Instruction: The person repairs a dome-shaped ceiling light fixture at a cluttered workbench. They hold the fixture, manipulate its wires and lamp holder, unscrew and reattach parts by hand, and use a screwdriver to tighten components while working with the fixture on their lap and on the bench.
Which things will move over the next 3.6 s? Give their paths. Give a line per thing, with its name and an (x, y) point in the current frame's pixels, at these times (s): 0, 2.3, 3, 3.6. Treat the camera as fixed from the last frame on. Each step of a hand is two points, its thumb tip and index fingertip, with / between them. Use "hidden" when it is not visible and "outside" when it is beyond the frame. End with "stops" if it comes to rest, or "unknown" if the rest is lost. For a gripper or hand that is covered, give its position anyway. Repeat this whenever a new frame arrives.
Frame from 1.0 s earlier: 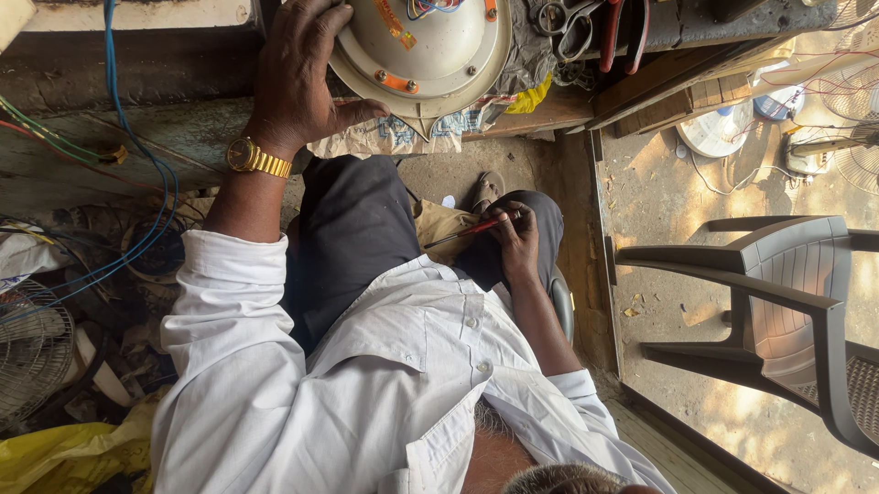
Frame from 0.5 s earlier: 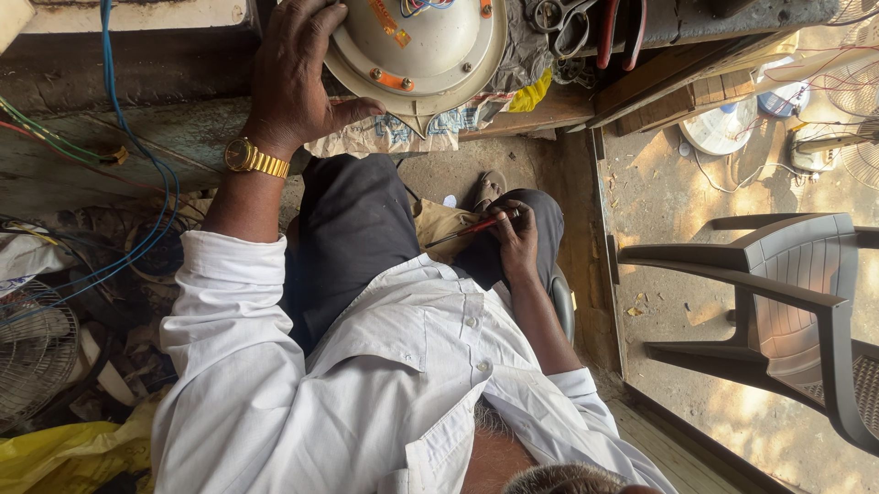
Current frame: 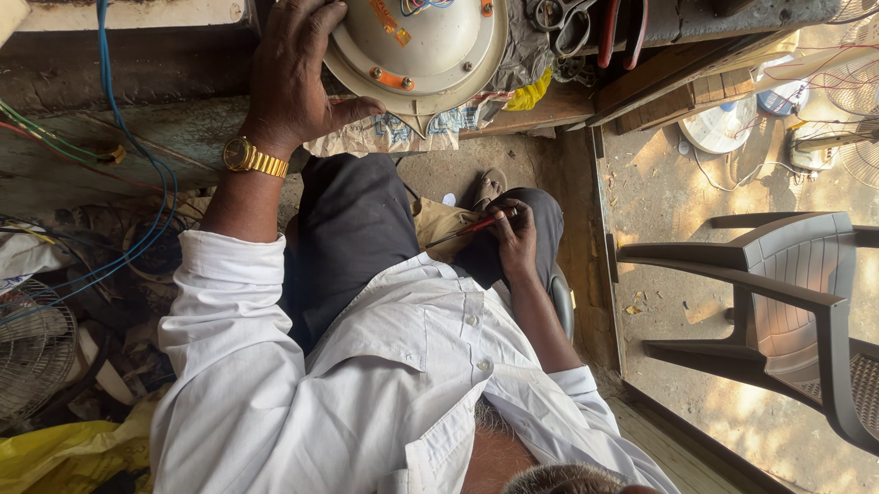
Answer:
red-handled screwdriver: (468, 229) (498, 194) (514, 24) outside
cream dome-shaped light fixture: (416, 44) (416, 55) (399, 25) outside
left hand: (382, 116)/(337, 6) (381, 116)/(335, 4) (381, 103)/outside outside
right hand: (499, 213)/(504, 204) (548, 180)/(555, 164) outside outside

